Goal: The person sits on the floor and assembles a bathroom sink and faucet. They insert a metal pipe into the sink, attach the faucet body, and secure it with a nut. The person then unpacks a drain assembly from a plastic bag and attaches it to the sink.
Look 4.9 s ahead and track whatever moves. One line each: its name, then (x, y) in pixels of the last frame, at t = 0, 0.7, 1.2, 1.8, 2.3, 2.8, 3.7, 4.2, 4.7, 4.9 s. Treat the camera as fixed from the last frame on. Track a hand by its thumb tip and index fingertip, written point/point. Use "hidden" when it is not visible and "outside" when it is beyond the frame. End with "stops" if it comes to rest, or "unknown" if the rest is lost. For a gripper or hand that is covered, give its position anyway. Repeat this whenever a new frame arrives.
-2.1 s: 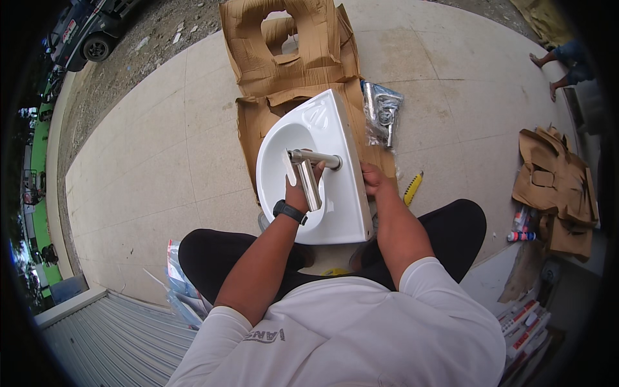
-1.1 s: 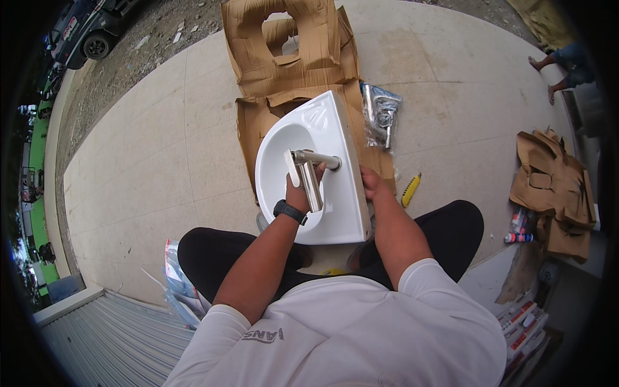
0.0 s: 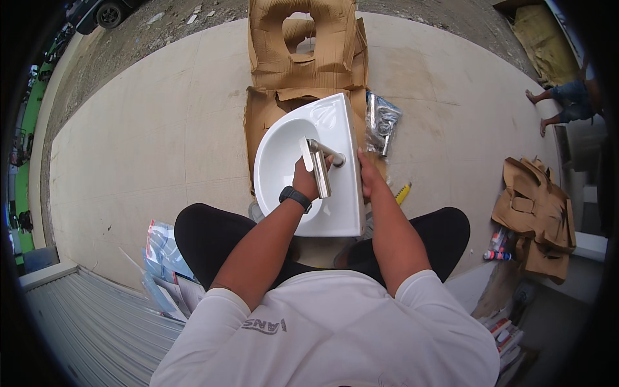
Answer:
metal faucet: (318, 157) (318, 157) (320, 158) (324, 151) (319, 138) (314, 140) stops
left hand: (333, 158)/(324, 158) (332, 157)/(326, 159) (333, 156)/(322, 148) (331, 159)/(327, 139) (334, 153)/(325, 145) stops

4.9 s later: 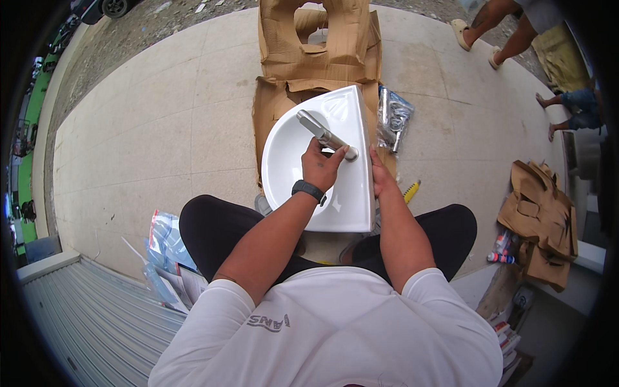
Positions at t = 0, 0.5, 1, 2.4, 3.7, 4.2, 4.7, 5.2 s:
left hand: (346, 148)/(333, 141) (346, 148)/(332, 141) (348, 143)/(325, 135) (326, 152)/(302, 121) (339, 163)/(328, 161) (334, 160)/(315, 146) (333, 162)/(316, 146) (335, 164)/(315, 151)
right hand: (370, 144)/(349, 155) (371, 144)/(349, 154) (369, 144)/(348, 154) (365, 143)/(347, 148) (364, 141)/(348, 148) (365, 141)/(346, 147) (366, 140)/(345, 147) (358, 157)/(346, 161)

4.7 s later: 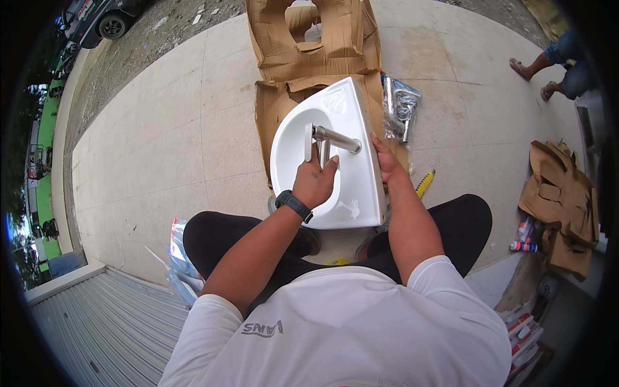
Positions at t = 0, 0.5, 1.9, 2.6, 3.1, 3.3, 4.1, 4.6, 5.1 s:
metal faucet: (326, 137) (326, 141) (327, 145) (329, 150) (324, 144) (324, 142) (322, 147) (319, 140) (319, 136)
left hand: (335, 159)/(318, 145) (337, 162)/(318, 150) (336, 163)/(328, 168) (336, 169)/(328, 179) (333, 176)/(312, 152) (324, 181)/(313, 158) (314, 184)/(304, 161) (301, 159)/(299, 144) (324, 117)/(307, 144)
right hand: (371, 133)/(351, 142) (366, 150)/(354, 156) (367, 153)/(356, 155) (367, 147)/(356, 156) (363, 151)/(355, 156) (366, 150)/(355, 154) (365, 153)/(354, 155) (365, 151)/(353, 156) (380, 120)/(354, 136)

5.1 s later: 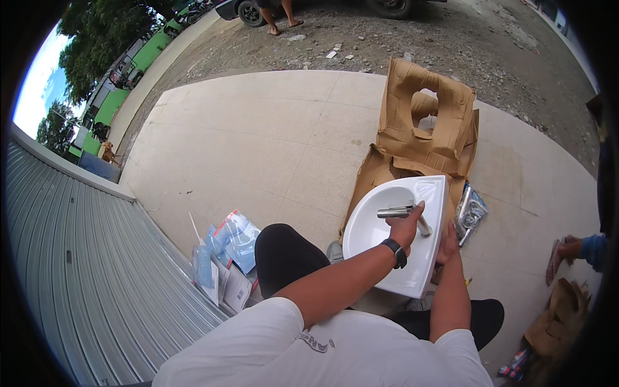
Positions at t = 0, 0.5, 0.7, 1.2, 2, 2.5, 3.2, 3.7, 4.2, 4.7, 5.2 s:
metal faucet: (406, 213) (400, 208) (400, 204) (410, 207) (413, 197) (413, 196) (412, 197) (415, 202) (417, 206) (420, 217) (421, 222)
left hand: (420, 201)/(392, 215) (416, 198)/(387, 218) (417, 198)/(397, 206) (422, 205)/(409, 199) (424, 197)/(409, 200) (422, 199)/(409, 200) (421, 200)/(407, 199) (425, 207)/(417, 202) (419, 209)/(415, 196) (433, 205)/(424, 187) (435, 186)/(431, 183)
right hand: (451, 220)/(425, 224) (434, 219)/(419, 226) (433, 219)/(418, 224) (434, 220)/(419, 228) (432, 220)/(438, 225) (429, 223)/(424, 227) (431, 222)/(421, 227) (431, 222)/(420, 228) (429, 222)/(420, 227) stops

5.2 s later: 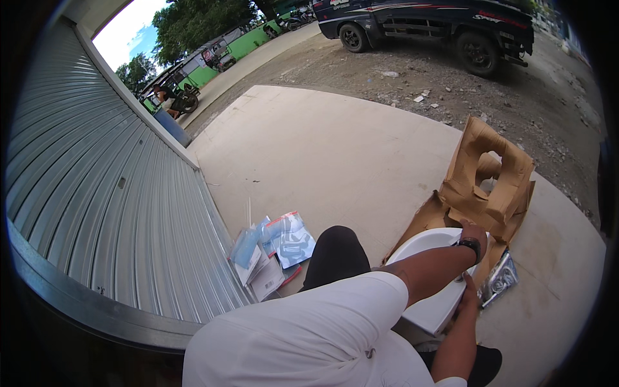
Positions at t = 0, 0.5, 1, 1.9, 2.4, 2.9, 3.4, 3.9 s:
metal faucet: (457, 269) (457, 274) (460, 273) (469, 263) (459, 255) (455, 251) (455, 256) (454, 260)
left hand: (478, 240)/(476, 236) (470, 242)/(472, 233) (475, 252)/(480, 240) (465, 276)/(478, 265) (467, 271)/(456, 268) (477, 257)/(457, 259) (473, 266)/(463, 270) (469, 273)/(456, 276)

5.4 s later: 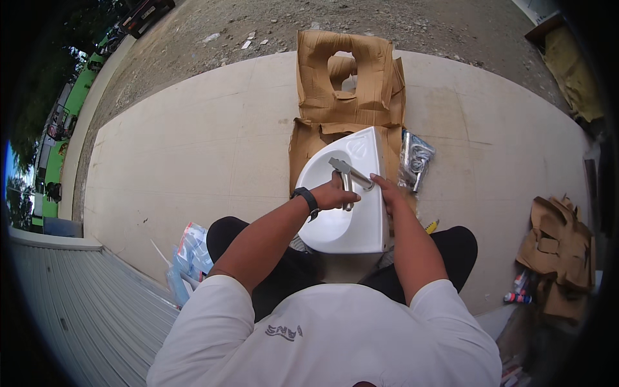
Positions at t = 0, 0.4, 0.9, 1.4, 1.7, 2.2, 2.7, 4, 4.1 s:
white ceramic sink: (343, 193) (343, 190) (343, 190) (340, 191) (341, 190) (341, 190) (355, 190) (360, 194) (360, 194)
metal faucet: (348, 173) (349, 171) (347, 169) (350, 170) (349, 168) (356, 170) (381, 175) (395, 176) (395, 176)
left hand: (356, 199)/(334, 171) (349, 196)/(335, 164) (341, 196)/(338, 171) (337, 194)/(332, 183) (333, 193)/(328, 181) (347, 190)/(336, 164) (381, 194)/(374, 177) (387, 203)/(391, 168) (385, 203)/(390, 168)
right hand: (371, 177)/(368, 183) (370, 172)/(369, 178) (370, 173)/(369, 178) (371, 176)/(372, 180) (371, 175)/(379, 176) (376, 202)/(391, 191) (399, 191)/(403, 185) (403, 178)/(405, 184) (402, 178)/(405, 184)

